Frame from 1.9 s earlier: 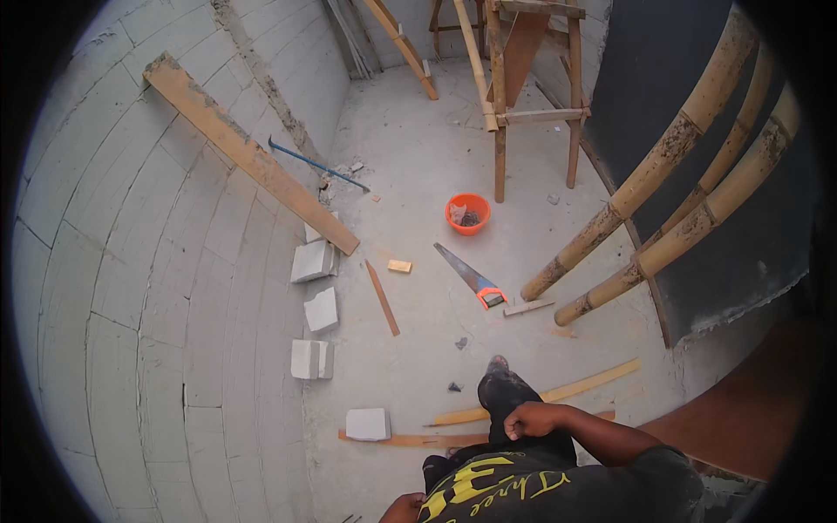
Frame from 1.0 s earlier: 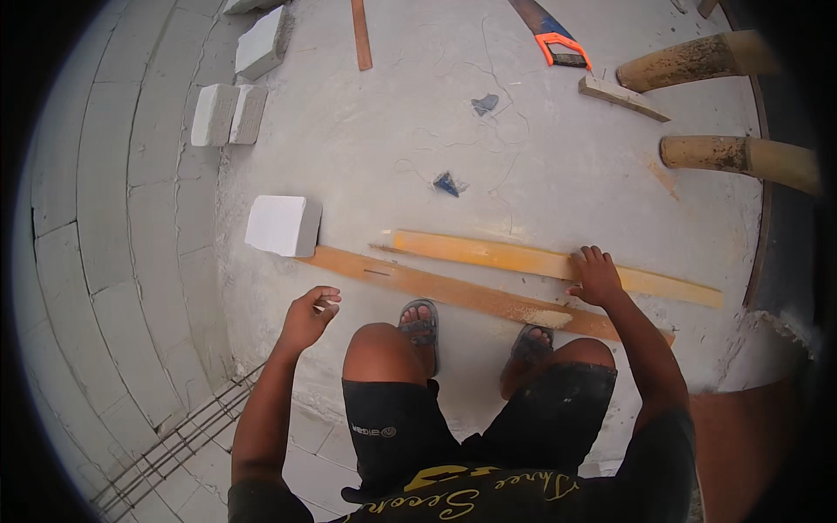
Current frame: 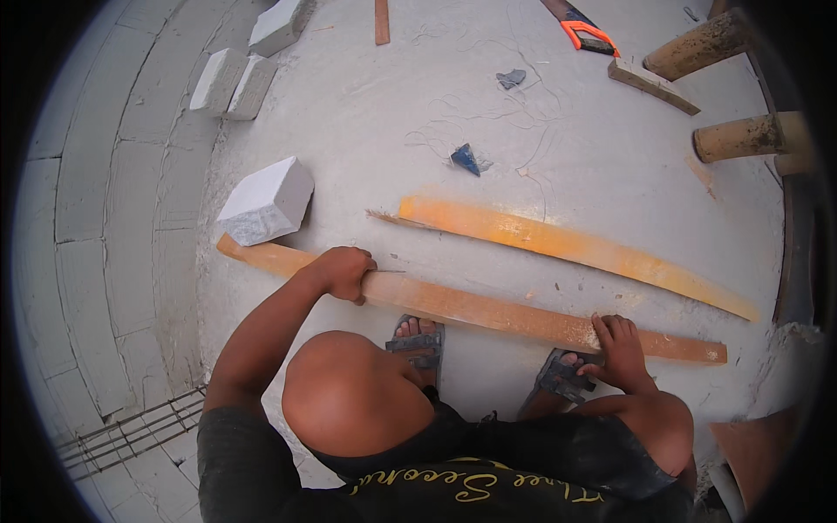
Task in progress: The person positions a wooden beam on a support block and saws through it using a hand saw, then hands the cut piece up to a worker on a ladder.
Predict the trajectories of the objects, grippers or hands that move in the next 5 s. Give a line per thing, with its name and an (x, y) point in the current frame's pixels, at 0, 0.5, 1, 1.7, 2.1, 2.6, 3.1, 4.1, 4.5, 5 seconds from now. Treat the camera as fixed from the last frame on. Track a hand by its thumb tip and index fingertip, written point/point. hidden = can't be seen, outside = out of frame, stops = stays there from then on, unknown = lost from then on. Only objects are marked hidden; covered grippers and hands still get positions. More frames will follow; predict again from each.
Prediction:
yellow wooden beam: (582, 248) (582, 248) (582, 248) (582, 248) (585, 247) (485, 187) (463, 143) (513, 196) (514, 170) (502, 173)
long brown wooden plank: (468, 309) (494, 327) (255, 238) (516, 308) (489, 320) (449, 308) (478, 312) stops
white concrete block: (265, 201) (265, 201) (265, 201) (265, 201) (265, 201) (265, 201) (265, 201) (489, 157) (489, 146) (489, 146)
left hand: (355, 302)/(367, 276) (344, 317)/(352, 288) (357, 266)/(364, 241) (357, 298)/(363, 271) (370, 318)/(377, 292) (383, 305)/(387, 286) (376, 293)/(352, 244) (418, 190)/(415, 179) (391, 189)/(364, 163) (433, 194)/(410, 150)
right hand: (579, 373)/(596, 323) (610, 297)/(632, 263) (599, 385)/(628, 336) (622, 290)/(637, 264) (645, 279)/(648, 251) (601, 250)/(592, 193) (617, 215)/(607, 146) (583, 242)/(577, 189) (563, 190)/(548, 146) (540, 185)/(522, 142)

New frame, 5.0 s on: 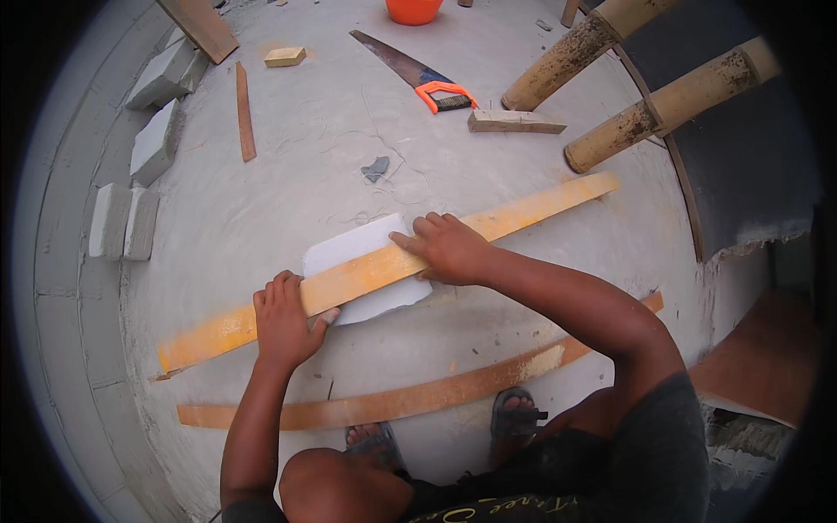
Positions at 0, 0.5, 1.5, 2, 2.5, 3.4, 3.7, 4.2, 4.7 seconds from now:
yellow wooden beam: (390, 264) (393, 268) (487, 227) (517, 209) (539, 198) (543, 195) (495, 223) (415, 268) (415, 265)
left hand: (332, 315)/(299, 279) (350, 256)/(318, 237) (373, 259)/(348, 239) (370, 252)/(350, 237) (371, 252)/(352, 238) (373, 251)/(351, 238) (370, 249)/(347, 233) (372, 265)/(343, 245) (378, 263)/(345, 245)
right hand: (427, 272)/(400, 236) (428, 282)/(405, 230) (422, 284)/(416, 241) (428, 263)/(415, 238) (426, 253)/(417, 240) (426, 257)/(419, 239) (422, 274)/(421, 241) (429, 146)/(437, 123) (447, 126)/(445, 119)

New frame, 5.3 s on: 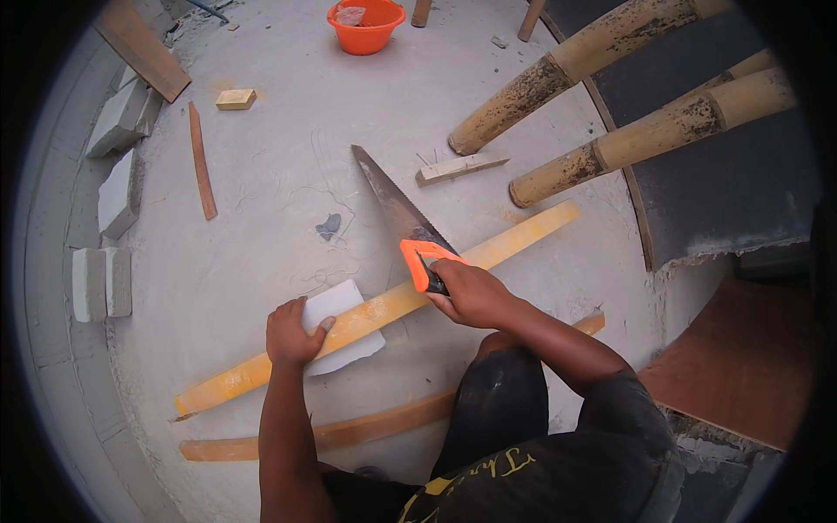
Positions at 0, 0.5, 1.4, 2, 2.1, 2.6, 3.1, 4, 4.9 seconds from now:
yellow wooden beam: (379, 310) (366, 312) (356, 290) (364, 291) (363, 290) (358, 296) (362, 297) (364, 287) (367, 297)
hand saw with orange handle: (412, 225) (438, 308) (436, 402) (449, 393) (446, 394) (425, 385) (438, 401) (454, 387) (436, 382)
left hand: (332, 320)/(303, 300) (338, 320)/(308, 292) (323, 294)/(307, 274) (329, 282)/(300, 283) (327, 285)/(304, 279) (338, 281)/(322, 271) (367, 292)/(329, 271) (362, 279)/(326, 272) (381, 291)/(330, 271)
right hand: (432, 297)/(435, 273) (493, 353)/(512, 345) (440, 404)/(454, 409) (439, 407)/(452, 412) (439, 407)/(452, 413) (449, 394)/(458, 399) (445, 404)/(458, 412) stops

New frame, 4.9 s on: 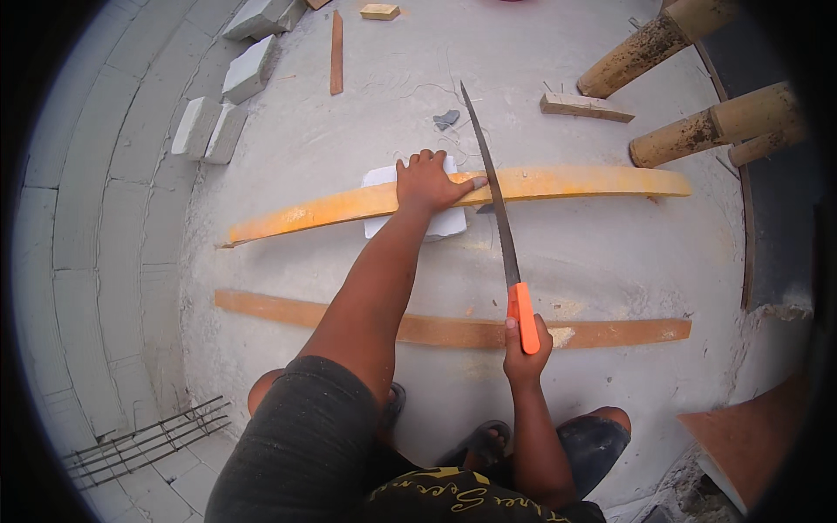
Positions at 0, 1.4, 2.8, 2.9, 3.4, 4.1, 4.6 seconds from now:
hand saw with orange handle: (505, 235) (504, 229) (504, 225) (504, 226) (502, 208) (510, 252) (508, 241)
right hand: (505, 318)/(513, 330) (499, 300)/(510, 326) (499, 295)/(508, 320) (499, 295)/(508, 320) (501, 287)/(510, 312) (508, 305)/(515, 330) (506, 297)/(511, 316)

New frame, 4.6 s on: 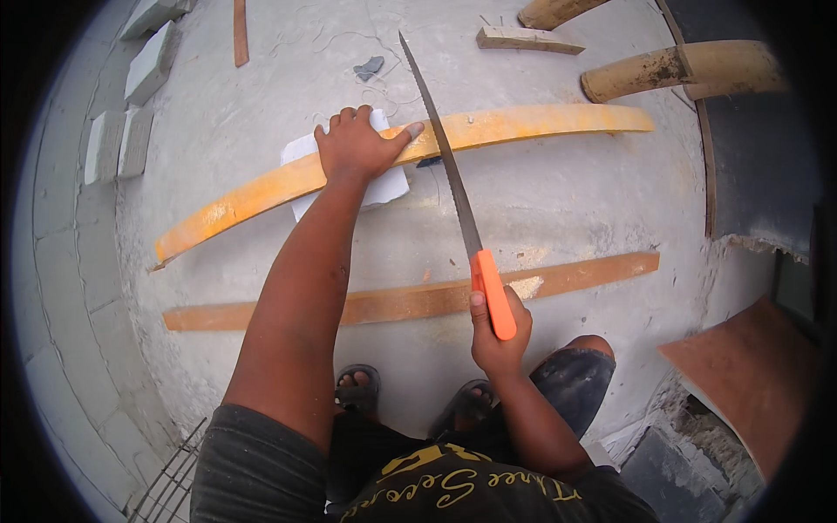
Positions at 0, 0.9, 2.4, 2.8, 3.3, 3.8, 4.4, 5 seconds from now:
hand saw with orange handle: (460, 200) (467, 216) (443, 128) (446, 127) (442, 122) (440, 124) (470, 210) (474, 224)
right hand: (468, 266)/(477, 284) (476, 285)/(485, 302) (454, 212)/(468, 238) (464, 212)/(472, 233) (458, 201)/(470, 229) (457, 206)/(465, 228) (478, 279)/(487, 293) (483, 294)/(490, 303)

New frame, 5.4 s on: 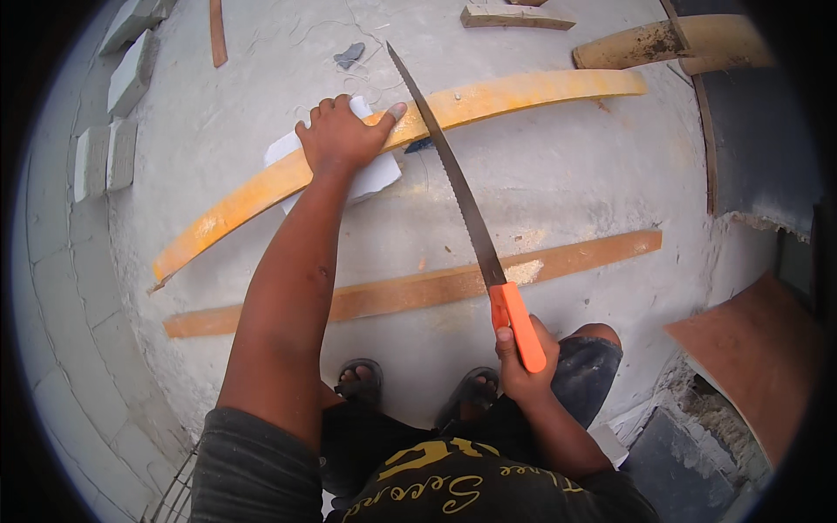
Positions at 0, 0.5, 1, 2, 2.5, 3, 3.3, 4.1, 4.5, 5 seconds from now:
hand saw with orange handle: (475, 222) (474, 231) (474, 218) (453, 170) (449, 154) (450, 162) (473, 235) (423, 97) (432, 118) (453, 178)
right hand: (489, 293)/(491, 296) (484, 306)/(496, 313) (485, 291)/(501, 303) (465, 239)/(479, 254) (470, 226)/(478, 243) (468, 240)/(478, 256) (482, 313)/(495, 324) (447, 172)/(457, 190) (460, 217)/(467, 228) (472, 257)/(480, 267)

